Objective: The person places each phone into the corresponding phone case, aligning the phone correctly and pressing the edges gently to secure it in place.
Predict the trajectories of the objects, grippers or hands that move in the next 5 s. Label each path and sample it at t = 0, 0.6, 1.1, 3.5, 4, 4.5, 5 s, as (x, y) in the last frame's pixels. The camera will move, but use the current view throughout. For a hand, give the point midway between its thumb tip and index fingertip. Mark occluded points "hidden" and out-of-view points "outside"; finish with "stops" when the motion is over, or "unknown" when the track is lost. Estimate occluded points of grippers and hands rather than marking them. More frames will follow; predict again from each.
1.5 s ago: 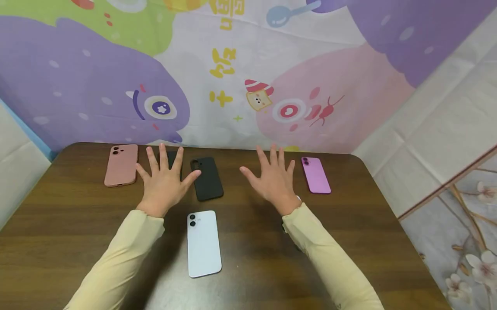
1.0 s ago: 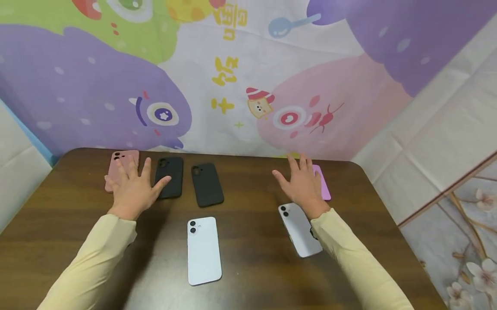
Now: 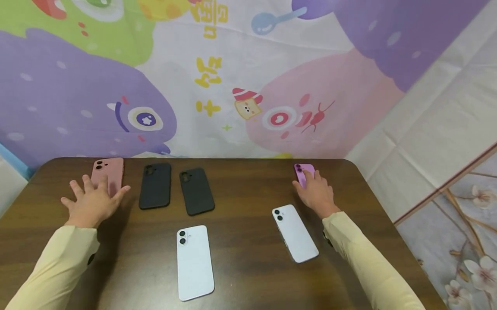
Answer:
pink phone case: (107, 176) (107, 176) (107, 177) hidden hidden (122, 185) (135, 183)
pink-purple phone: (308, 179) (308, 179) (307, 180) (304, 180) (301, 178) (296, 177) (289, 177)
left hand: (121, 178) (118, 184) (119, 189) unknown
right hand: (295, 174) (305, 181) (305, 183) (304, 176) (301, 174) (296, 175) (289, 173)

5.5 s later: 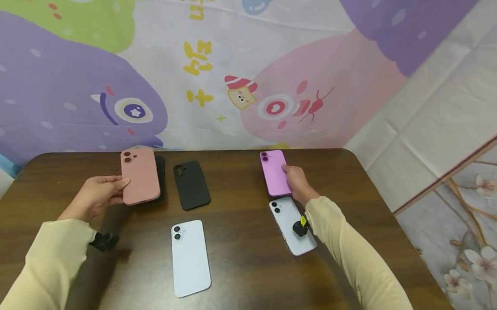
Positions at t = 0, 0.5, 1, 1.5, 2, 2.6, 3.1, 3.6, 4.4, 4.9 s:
pink phone case: (141, 176) (156, 174) (163, 175) (173, 176) (185, 177) (194, 178) (196, 179) (199, 178) (207, 179) (211, 178)
pink-purple phone: (276, 172) (266, 174) (262, 175) (258, 176) (254, 177) (253, 178) (252, 178) (251, 178) (241, 176) (239, 178)
left hand: (133, 178) (148, 176) (156, 176) (164, 177) (176, 178) (185, 179) (187, 180) (190, 179) (197, 179) (201, 179)
right hand: (278, 167) (269, 169) (264, 169) (260, 170) (258, 170) (256, 171) (254, 172) (253, 171) (245, 170) (241, 171)

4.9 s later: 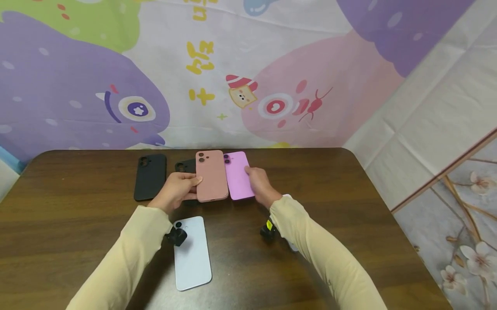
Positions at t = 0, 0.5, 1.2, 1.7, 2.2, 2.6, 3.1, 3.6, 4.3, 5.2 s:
pink phone case: (212, 176) (216, 175) (224, 176) (225, 175) (227, 176) stops
pink-purple phone: (239, 176) (237, 176) (237, 177) (236, 178) (232, 178) stops
left hand: (202, 176) (206, 177) (213, 177) (214, 178) (216, 179) stops
right hand: (242, 169) (238, 170) (236, 170) (236, 168) (235, 166) (235, 166) (235, 167) (234, 168) (232, 171) (232, 172)

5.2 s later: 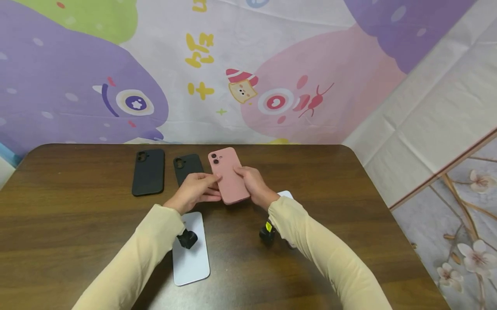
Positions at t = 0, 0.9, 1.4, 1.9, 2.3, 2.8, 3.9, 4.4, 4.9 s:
pink phone case: (228, 176) (227, 183) (225, 187) (225, 188) (226, 187) (219, 181) (208, 167) stops
pink-purple phone: (228, 176) (227, 183) (225, 187) (225, 188) (226, 187) (219, 181) (208, 167) stops
left hand: (219, 176) (205, 168) (206, 174) (206, 175) (205, 175) (197, 172) (187, 167) stops
right hand: (231, 169) (226, 175) (224, 179) (224, 179) (225, 178) (230, 178) stops

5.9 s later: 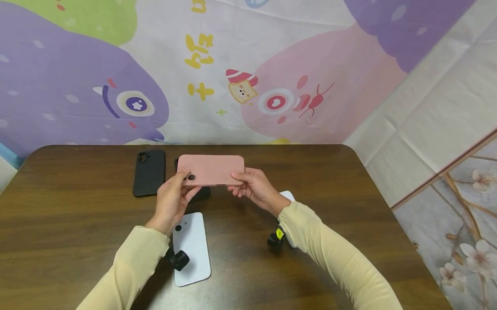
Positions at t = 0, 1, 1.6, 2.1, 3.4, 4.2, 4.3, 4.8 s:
pink phone case: (210, 170) (206, 171) (204, 173) (209, 180) (223, 192) (222, 175) (222, 175) (220, 171)
pink-purple phone: (210, 170) (206, 171) (204, 173) (209, 180) (223, 192) (222, 175) (222, 175) (220, 171)
left hand: (192, 171) (207, 178) (205, 181) (204, 186) (215, 190) (209, 183) (209, 183) (214, 185)
right hand: (231, 175) (227, 177) (232, 171) (231, 167) (222, 174) (233, 162) stops

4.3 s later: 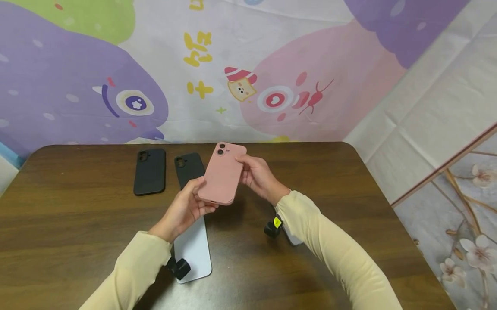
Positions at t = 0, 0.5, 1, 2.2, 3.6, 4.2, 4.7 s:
pink phone case: (222, 173) (220, 169) (220, 168) (214, 173) (205, 168) stops
pink-purple phone: (222, 173) (220, 169) (220, 168) (214, 173) (205, 168) stops
left hand: (209, 181) (214, 184) (213, 183) (201, 182) (223, 169) (220, 172) (220, 174)
right hand: (234, 159) (234, 159) (234, 159) (240, 168) (232, 167) (232, 174) (232, 173)

